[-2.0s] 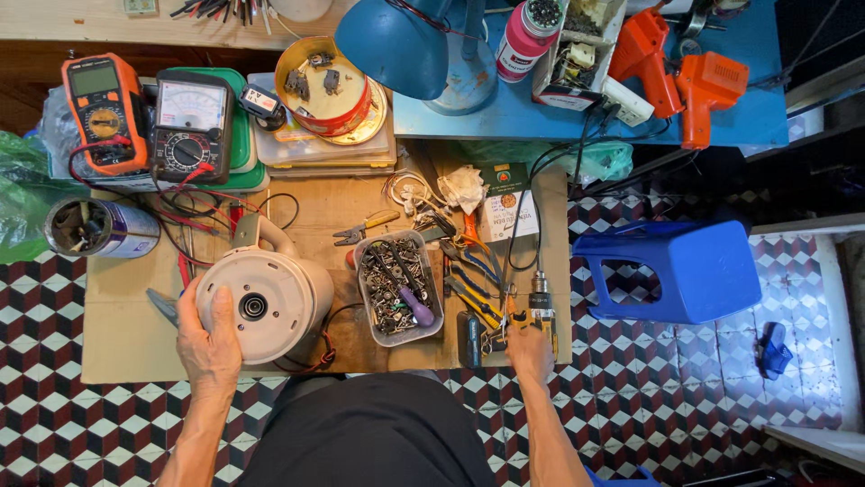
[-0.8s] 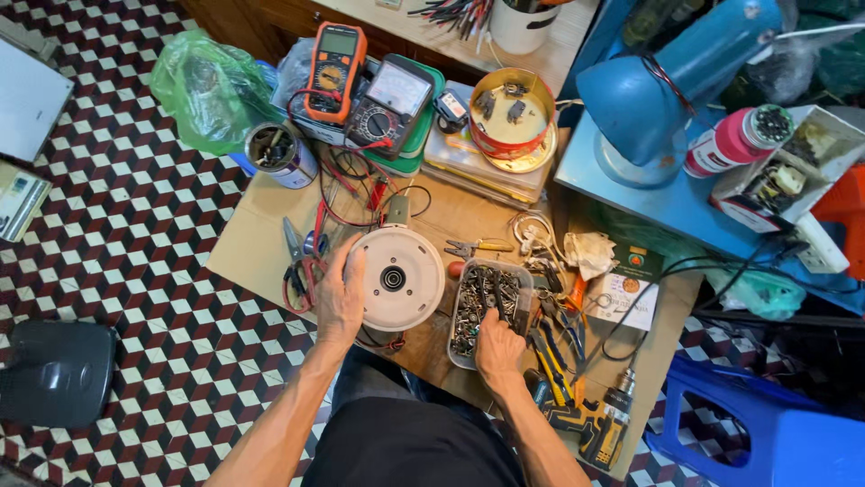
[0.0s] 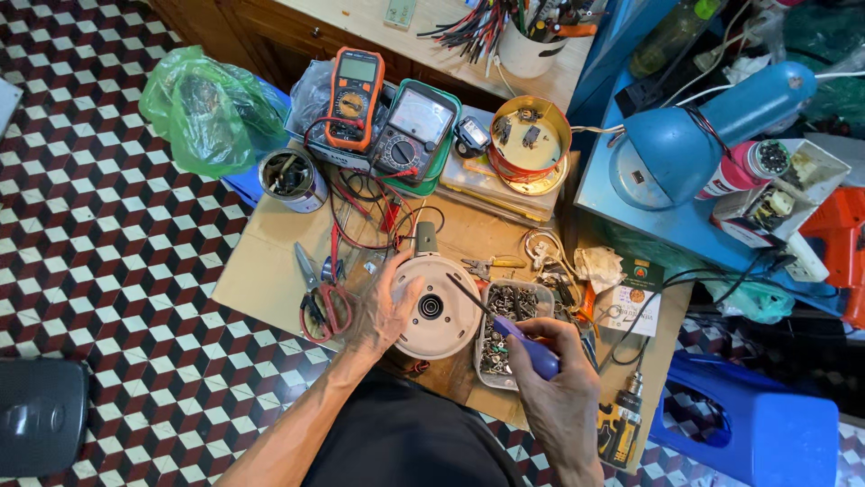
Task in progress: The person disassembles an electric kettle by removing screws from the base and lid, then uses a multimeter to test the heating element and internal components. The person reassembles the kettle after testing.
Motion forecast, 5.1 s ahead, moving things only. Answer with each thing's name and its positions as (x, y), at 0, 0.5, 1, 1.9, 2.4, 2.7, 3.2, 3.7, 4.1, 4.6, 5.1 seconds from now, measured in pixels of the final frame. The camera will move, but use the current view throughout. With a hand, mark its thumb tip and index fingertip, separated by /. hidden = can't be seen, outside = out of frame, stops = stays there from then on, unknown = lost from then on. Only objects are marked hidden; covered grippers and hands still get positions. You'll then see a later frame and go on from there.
beige electric kettle: (430, 306) (427, 325) (418, 317) (426, 316) (422, 325) (422, 323) (422, 325) (425, 324) (415, 323) (400, 327) (401, 331)
purple-handled screwdriver: (514, 335) (565, 365) (503, 304) (548, 365) (538, 440) (485, 402) (463, 360) (527, 358) (537, 389) stops
left hand: (417, 281)/(406, 251) (411, 304)/(411, 271) (390, 304)/(385, 279) (439, 350)/(446, 284) (424, 392)/(450, 292) (409, 384)/(451, 296) (413, 328)/(410, 256) (374, 283)/(372, 280) (412, 243)/(410, 268) (392, 266)/(393, 279) (418, 247)/(419, 268)
right hand: (514, 343)/(529, 329) (573, 362)/(578, 357) (514, 311)/(511, 298) (556, 372)/(556, 361) (548, 455)/(545, 442) (478, 407)/(480, 392) (453, 354)/(460, 349) (511, 364)/(528, 355) (473, 331)/(458, 320) (426, 361)/(454, 363) (432, 364)/(430, 372)

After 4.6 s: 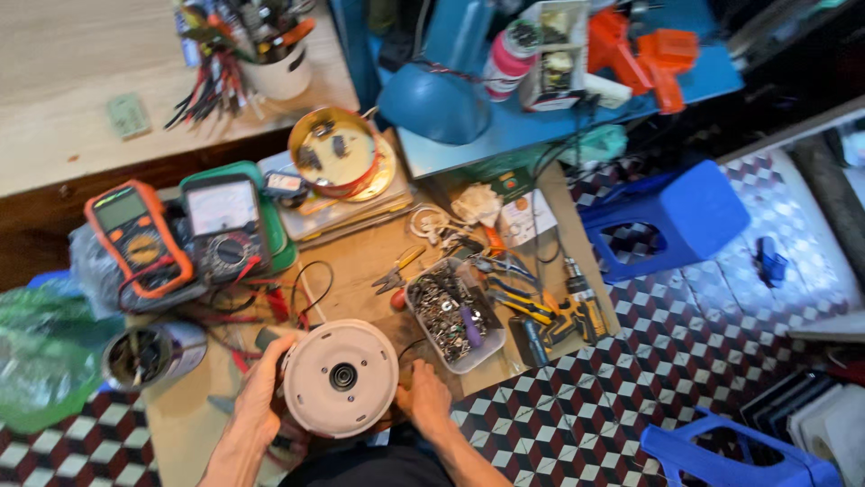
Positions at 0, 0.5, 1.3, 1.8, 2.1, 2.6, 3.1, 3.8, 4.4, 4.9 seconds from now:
beige electric kettle: (339, 376) (344, 377) (336, 348) (288, 353) (245, 388) (380, 395) (374, 367) (372, 389) stops
red multimeter probe with lead: hidden hidden (411, 431) (480, 444) (523, 359) (543, 280) (481, 242) (435, 222) (534, 226) (575, 206)
black multimeter probe with lead: hidden hidden hidden (502, 472) (518, 411) (547, 303) (479, 251) (439, 250) (473, 234) (558, 169)
left hand: (289, 334)/(301, 342) (299, 299)/(318, 313) (326, 314)/(323, 305) (244, 375)/(241, 337) (223, 412)/(218, 375) (375, 390)/(377, 377) (403, 329)/(392, 343) (463, 285)/(432, 256) (196, 371)/(182, 362) (275, 297)/(261, 275)
right hand: (388, 380)/(413, 360) (390, 382)/(395, 388) (428, 436)/(419, 446) (492, 430)/(471, 421) (533, 352)/(504, 326) (539, 242)/(518, 231) (489, 228)/(464, 211) (437, 220)/(401, 216) (497, 195)/(462, 197) (538, 191)/(507, 198)

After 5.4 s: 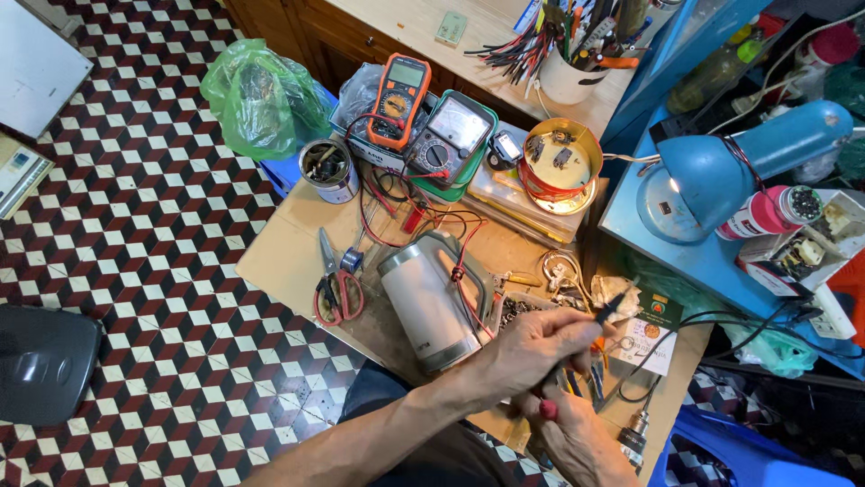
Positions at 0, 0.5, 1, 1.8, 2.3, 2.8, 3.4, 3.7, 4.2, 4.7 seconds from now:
beige electric kettle: (432, 303) (432, 303) (432, 303) (427, 288) (440, 333) (438, 335) (447, 327) (447, 316) stops
red multimeter probe with lead: (547, 406) (658, 340) (580, 366) (503, 297) (509, 262) (503, 263) (496, 325) (457, 347) (469, 327) (645, 310)
black multimeter probe with lead: (605, 311) (406, 169) (567, 333) hidden hidden (498, 338) (499, 403) (474, 412) (472, 396) (439, 325)
left hand: (594, 321)/(609, 325) (429, 186)/(418, 166) (496, 386)/(494, 379) (423, 358)/(395, 312) (395, 338)/(388, 318) (397, 346)/(386, 321) (433, 344)/(426, 303) (445, 363)/(453, 327) (458, 387)/(471, 349) (444, 319)/(443, 300)
right hand: (528, 398)/(520, 405) (643, 293)/(650, 305) (592, 355)/(584, 354) (471, 293)/(474, 313) (471, 264)/(479, 283) (464, 266)/(474, 286) (485, 345)/(485, 341) (452, 361)/(438, 359) (484, 352)/(476, 333) (628, 326)/(679, 299)

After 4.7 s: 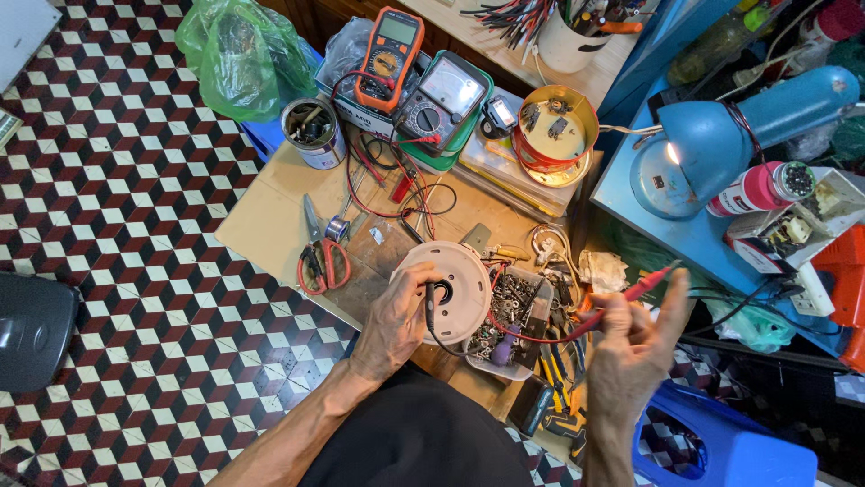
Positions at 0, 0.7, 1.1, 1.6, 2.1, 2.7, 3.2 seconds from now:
red multimeter probe with lead: (635, 291) (500, 313) (491, 300) stops
black multimeter probe with lead: (430, 300) (388, 266) (395, 272) (398, 278) stops
left hand: (435, 295)/(435, 276) (415, 278)/(408, 273) (420, 281)/(414, 278) (424, 289)/(416, 285) stops
right hand: (618, 306)/(669, 281) (505, 314)/(492, 313) (472, 295)/(475, 294) (470, 298)/(473, 298) stops

